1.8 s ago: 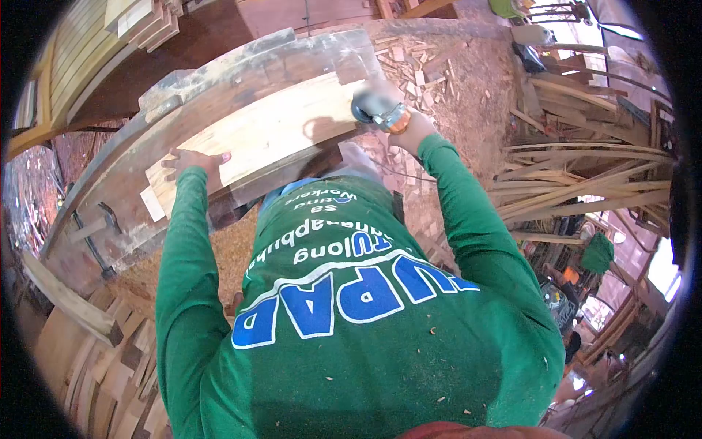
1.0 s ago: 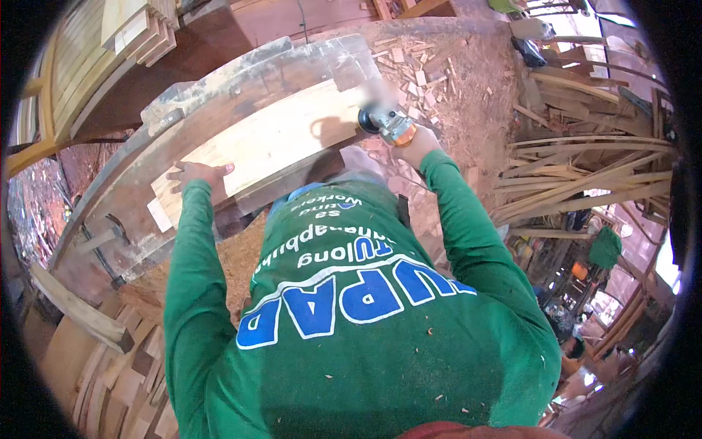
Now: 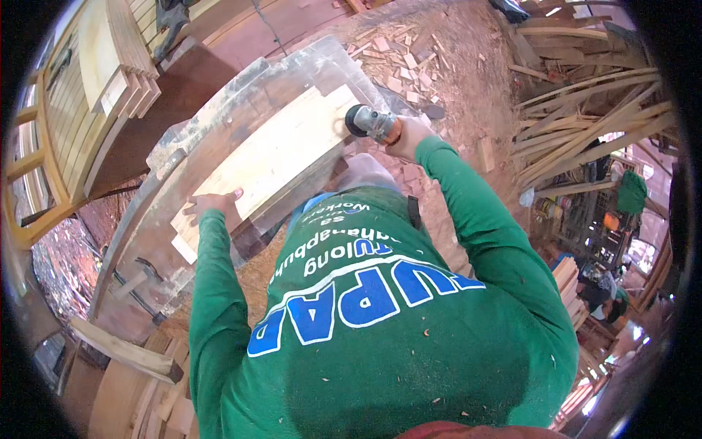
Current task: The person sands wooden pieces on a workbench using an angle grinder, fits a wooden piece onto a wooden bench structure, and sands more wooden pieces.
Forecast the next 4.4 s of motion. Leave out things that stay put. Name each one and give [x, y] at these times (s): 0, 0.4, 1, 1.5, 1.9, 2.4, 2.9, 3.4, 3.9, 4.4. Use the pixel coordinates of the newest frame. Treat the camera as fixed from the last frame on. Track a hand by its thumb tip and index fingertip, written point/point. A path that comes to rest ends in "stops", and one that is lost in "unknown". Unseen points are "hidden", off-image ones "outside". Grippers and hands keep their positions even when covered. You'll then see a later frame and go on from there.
angle grinder with sanding disc: [380, 126] [365, 97] [424, 109] [468, 140] [466, 136] [458, 181] [448, 158] [394, 94] [375, 70] [375, 67]
curved pale wooden plank with tenons: [267, 164] [268, 163] [259, 165] [262, 172] [233, 165] [249, 155] [286, 152] [283, 145] stops
left hand: [237, 192]/[185, 202] [239, 194]/[198, 201] [327, 159]/[300, 115] [361, 130]/[351, 99] [366, 113]/[352, 94] [251, 175]/[223, 143] [279, 167]/[258, 142] [285, 173]/[225, 159] stops
right hand: [387, 149]/[392, 133] [376, 123]/[382, 110] [422, 137]/[424, 132] [463, 161]/[467, 156] [457, 158]/[464, 152] [444, 201]/[450, 198] [436, 178]/[441, 171] [398, 117]/[400, 106] [390, 89]/[390, 76] [395, 83]/[390, 71]

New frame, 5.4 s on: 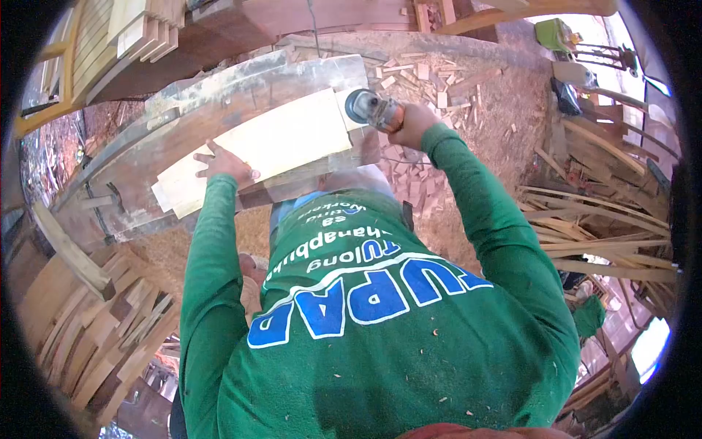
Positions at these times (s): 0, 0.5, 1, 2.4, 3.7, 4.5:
angle grinder with sanding disc: [380, 112] [379, 100] [382, 136] [377, 126] [425, 224] [407, 190]
curved pale wooden plank with tenons: [261, 148] [264, 145] [263, 149] [263, 141] [270, 188] [268, 143]
left hand: [255, 173]/[205, 146] [253, 174]/[206, 144] [257, 177]/[208, 140] [239, 168]/[225, 126] [253, 209]/[248, 181] [249, 162]/[242, 120]
right hand: [394, 136]/[397, 121] [382, 124]/[391, 111] [377, 159]/[393, 150] [372, 154]/[386, 144] [402, 233]/[412, 231] [385, 208]/[393, 199]

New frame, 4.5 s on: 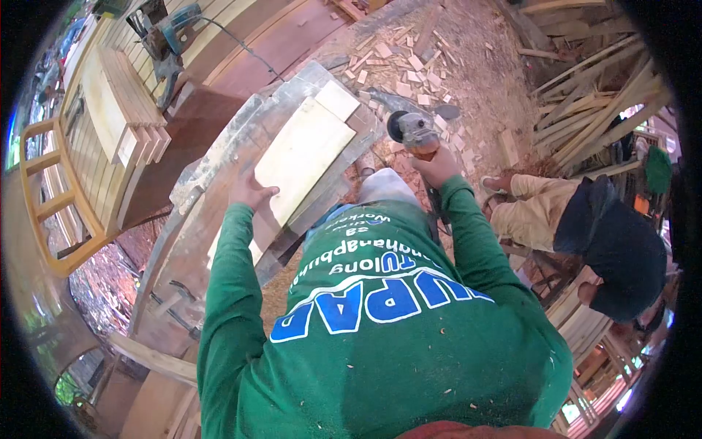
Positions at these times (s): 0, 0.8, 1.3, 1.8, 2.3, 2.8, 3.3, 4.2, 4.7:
angle grinder with sanding disc: [419, 136] [361, 103] [340, 84] [369, 112] [337, 80] [448, 129] [460, 151] [429, 131] [391, 111]
curved pale wooden plank with tenons: [285, 170] [287, 174] [285, 174] [288, 171] [289, 171] [284, 172] [300, 186] [294, 167] [296, 172]
left hand: [277, 193]/[254, 164] [277, 191]/[254, 162] [278, 189]/[253, 164] [277, 191]/[251, 166] [277, 191]/[251, 165] [279, 189]/[252, 165] [291, 222]/[281, 194] [299, 199]/[252, 170] [295, 200]/[248, 170]
right hand: [410, 161]/[414, 152] [368, 126]/[377, 111] [348, 108]/[356, 94] [375, 129]/[386, 114] [349, 101]/[355, 93] [434, 150]/[440, 144] [447, 170]/[454, 164] [424, 159]/[428, 146] [401, 133]/[407, 117]

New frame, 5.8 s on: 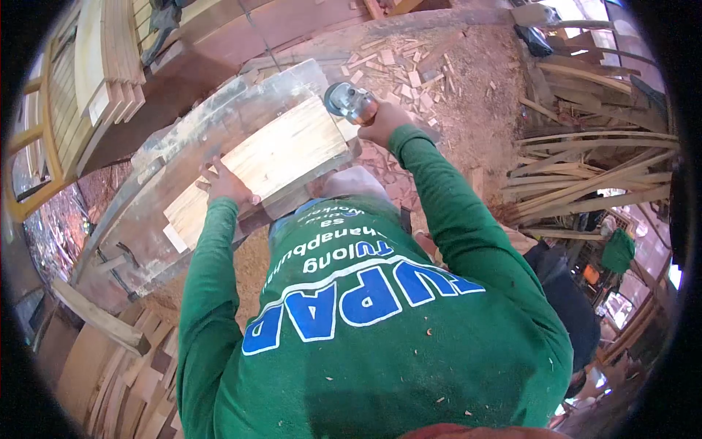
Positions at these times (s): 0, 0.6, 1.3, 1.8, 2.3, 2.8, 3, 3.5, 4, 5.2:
angle grinder with sanding disc: [355, 105] [370, 110] [399, 123] [254, 203] [142, 254] [144, 245] [148, 237] [141, 242] stops
curved pale wooden plank with tenons: [263, 167] [264, 166] [248, 172] [248, 172] [248, 172] [248, 172] [248, 172] [252, 170] [296, 227] [456, 143]
left hand: [251, 199]/[214, 156] [254, 201]/[214, 158] [297, 184]/[282, 148] [263, 281]/[275, 260] [178, 272]/[169, 264] [178, 254]/[167, 260] [182, 248]/[165, 257] [175, 216]/[179, 216] [165, 197]/[181, 190] [373, 32]/[364, 30]
right hand: [365, 135]/[373, 122] [377, 134]/[387, 119] [380, 141]/[387, 134] [240, 217]/[258, 189] [234, 260]/[241, 245] [311, 227]/[325, 220] [347, 182]/[362, 181] [340, 107]/[363, 108] [432, 247]/[423, 244] [505, 211]/[497, 214]

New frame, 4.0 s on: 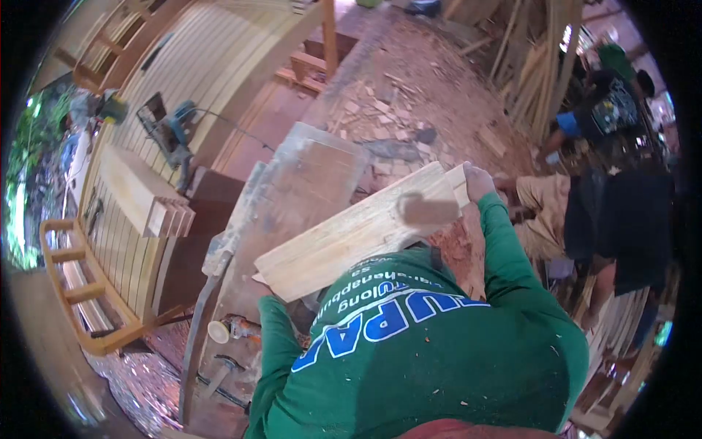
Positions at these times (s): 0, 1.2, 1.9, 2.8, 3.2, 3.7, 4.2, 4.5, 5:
curved pale wooden plank with tenons: [360, 230] [426, 88] outside outside outside outside outside outside outside
left hand: [243, 275]/[256, 270] [312, 76]/[307, 80] outside outside outside outside outside outside outside
right hand: [464, 164]/[462, 174] [503, 114]/[502, 123] outside outside outside outside stops

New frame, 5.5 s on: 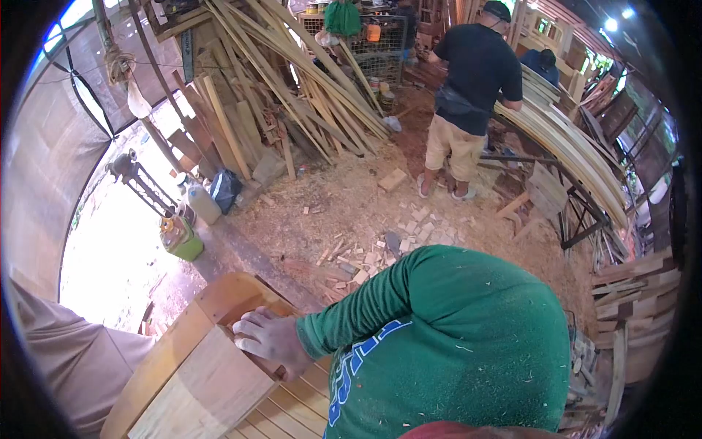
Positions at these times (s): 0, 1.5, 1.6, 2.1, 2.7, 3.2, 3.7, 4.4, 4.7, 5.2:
curved pale wooden plank with tenons: [200, 397] hidden hidden hidden hidden [211, 425] stops
left hand: [246, 336]/[240, 333] [395, 252]/[391, 254] [406, 243]/[401, 246] [393, 237]/[393, 236] [467, 211]/[466, 211] [506, 217]/[505, 217] [552, 238]/[549, 238] [562, 278]/[559, 276] [564, 291]/[562, 287] [594, 337]/[592, 337]
right hand: [289, 377]/[238, 341] [482, 248]/[482, 246] [491, 253]/[491, 251] [491, 277]/[492, 282] [530, 248]/[530, 252] [533, 283]/[529, 289] [484, 257]/[477, 260] [549, 341]/[543, 340] [556, 382]/[551, 379] [531, 424]/[526, 423]

